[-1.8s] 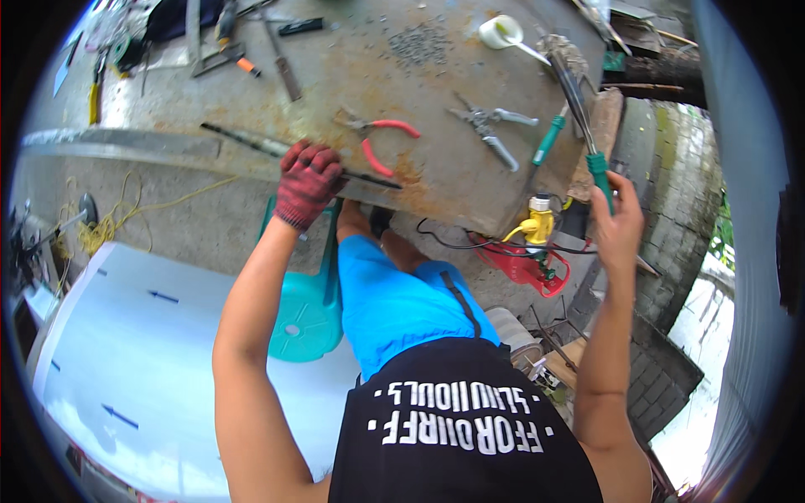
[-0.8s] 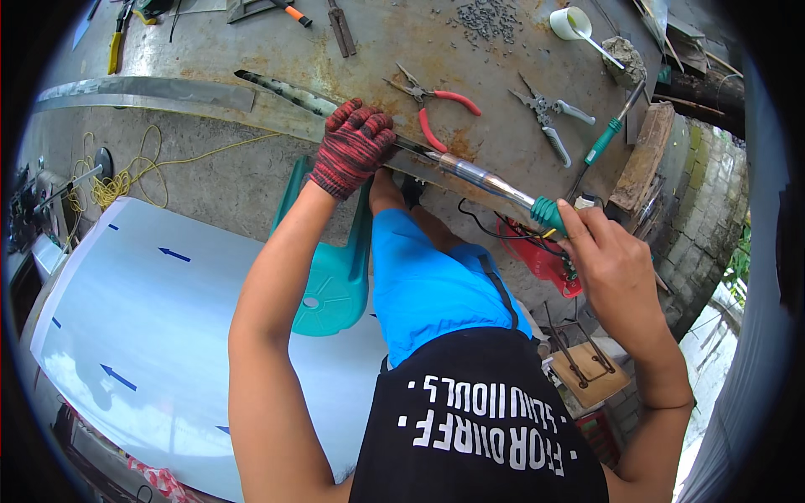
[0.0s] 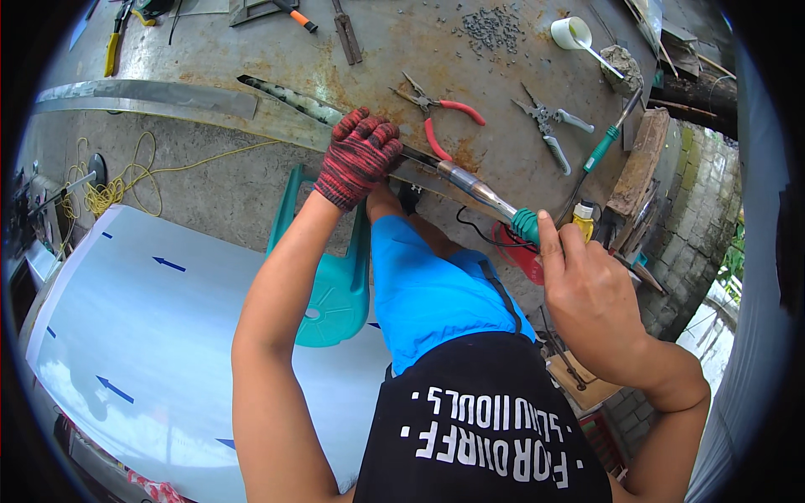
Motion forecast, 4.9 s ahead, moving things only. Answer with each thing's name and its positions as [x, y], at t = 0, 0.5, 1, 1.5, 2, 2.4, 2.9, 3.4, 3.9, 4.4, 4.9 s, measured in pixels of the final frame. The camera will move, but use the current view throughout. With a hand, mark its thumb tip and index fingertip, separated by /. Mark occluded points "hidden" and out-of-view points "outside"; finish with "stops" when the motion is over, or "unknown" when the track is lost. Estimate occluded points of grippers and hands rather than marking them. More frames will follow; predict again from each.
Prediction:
large soldering iron with green handle: [503, 206] [502, 199] [504, 194] [505, 193] [505, 189] [504, 187] [502, 186] [502, 188] [500, 194] [498, 191] [497, 186]
right hand: [563, 266]/[550, 213] [568, 255]/[551, 200] [574, 249]/[553, 195] [573, 244]/[555, 196] [562, 231]/[564, 205] [561, 230]/[563, 205] [564, 227]/[565, 205] [574, 240]/[552, 192] [572, 252]/[547, 198] [569, 247]/[545, 196] [560, 229]/[553, 197]

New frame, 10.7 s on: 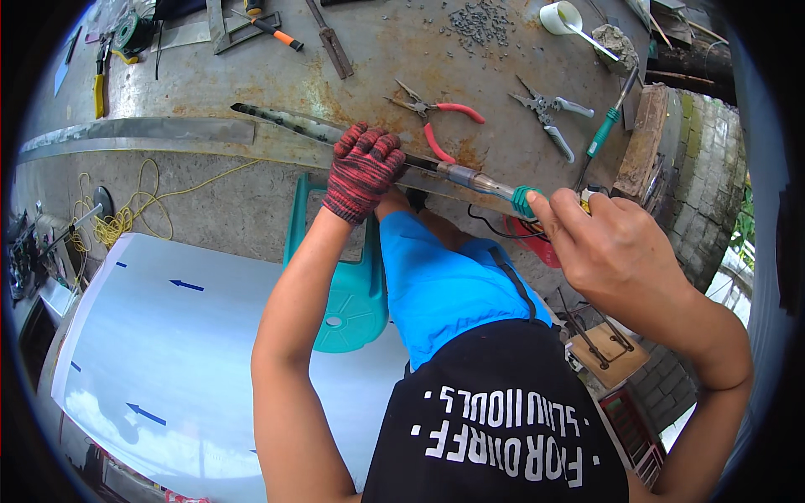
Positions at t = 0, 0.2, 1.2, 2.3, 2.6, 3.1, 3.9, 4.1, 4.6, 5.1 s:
right hand: [565, 228]/[562, 203] [576, 233]/[551, 190] [569, 228]/[561, 195] [580, 242]/[552, 197] [578, 243]/[551, 198] [583, 240]/[550, 191] [572, 234]/[550, 196] [579, 237]/[543, 188] [583, 234]/[548, 183] [580, 231]/[551, 184]

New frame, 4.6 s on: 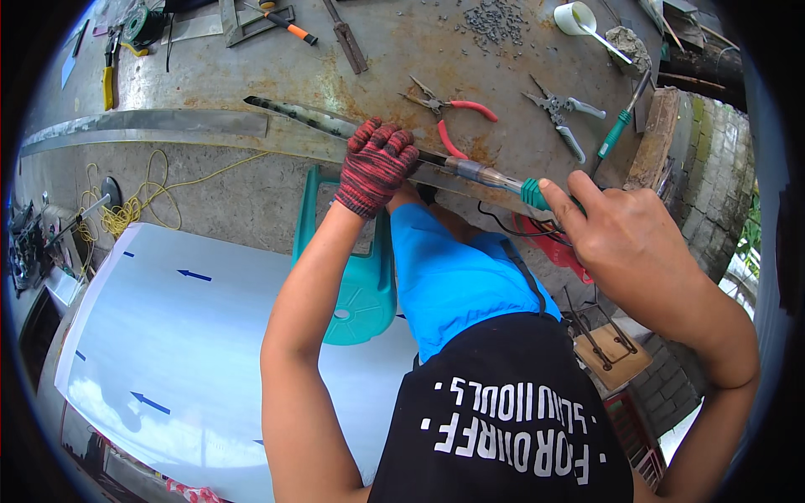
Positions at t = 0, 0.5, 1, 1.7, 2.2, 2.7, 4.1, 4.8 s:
right hand: [593, 237]/[560, 184] [590, 233]/[563, 186] [591, 230]/[566, 185] [588, 237]/[565, 194] [578, 229]/[569, 199] [580, 228]/[568, 194] [579, 230]/[562, 190] [585, 235]/[561, 190]

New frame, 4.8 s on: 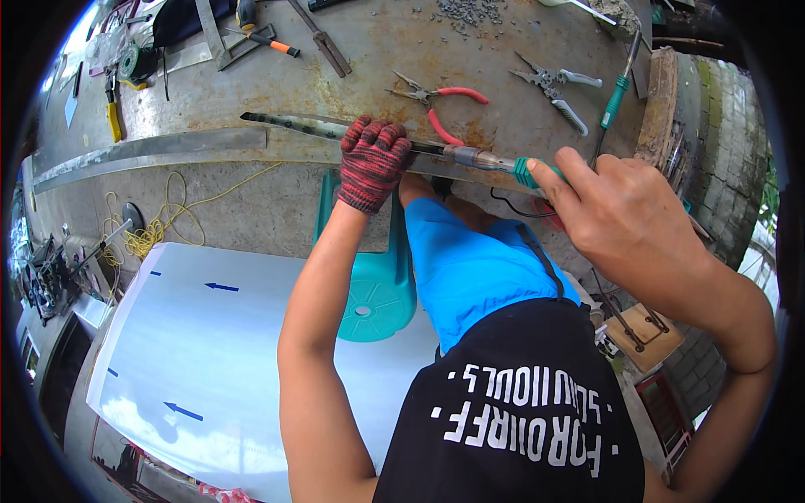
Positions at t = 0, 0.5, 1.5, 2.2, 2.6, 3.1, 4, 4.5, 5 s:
large soldering iron with green handle: [506, 165] [500, 163] [499, 168] [495, 164] [536, 170] [666, 115] [623, 52] [607, 54] [609, 59]
left hand: [407, 156]/[408, 143] [407, 155]/[407, 142] [408, 154]/[408, 142] [408, 156]/[407, 143] [407, 157]/[406, 144] [401, 156]/[399, 145] [397, 157]/[389, 147] [394, 159]/[390, 150] [400, 158]/[399, 146]
right hand: [582, 206]/[550, 162] [570, 204]/[547, 161] [579, 213]/[543, 165] [569, 204]/[544, 162] [619, 220]/[590, 166] [679, 186]/[688, 143] [603, 92]/[623, 70] [580, 91]/[611, 72] [563, 119]/[581, 91]

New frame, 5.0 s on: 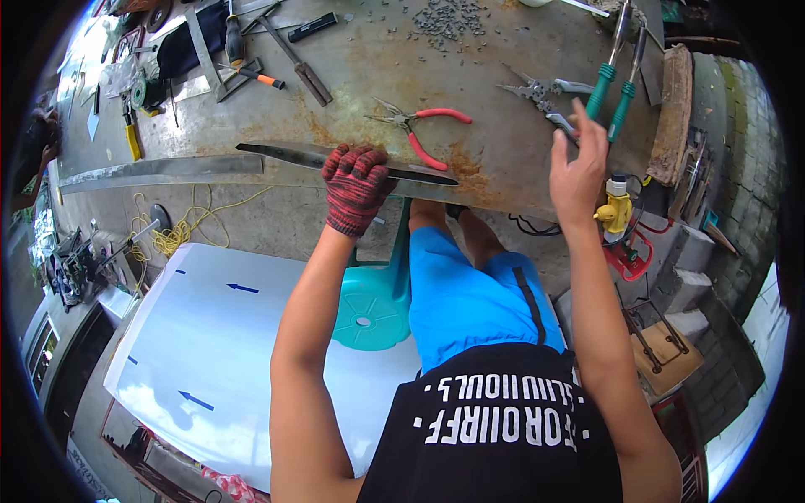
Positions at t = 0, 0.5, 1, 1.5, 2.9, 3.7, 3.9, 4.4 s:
left hand: [392, 179]/[387, 167] [389, 178]/[384, 169] [390, 175]/[387, 167] [398, 174]/[389, 164] [385, 157]/[379, 152] [377, 161]/[380, 150] stops
right hand: [558, 134]/[576, 102] [466, 189]/[460, 162] [457, 189]/[452, 165] [457, 187]/[452, 167] [459, 177]/[454, 166] [441, 176]/[426, 161] [431, 175]/[422, 160] [421, 178]/[412, 168]

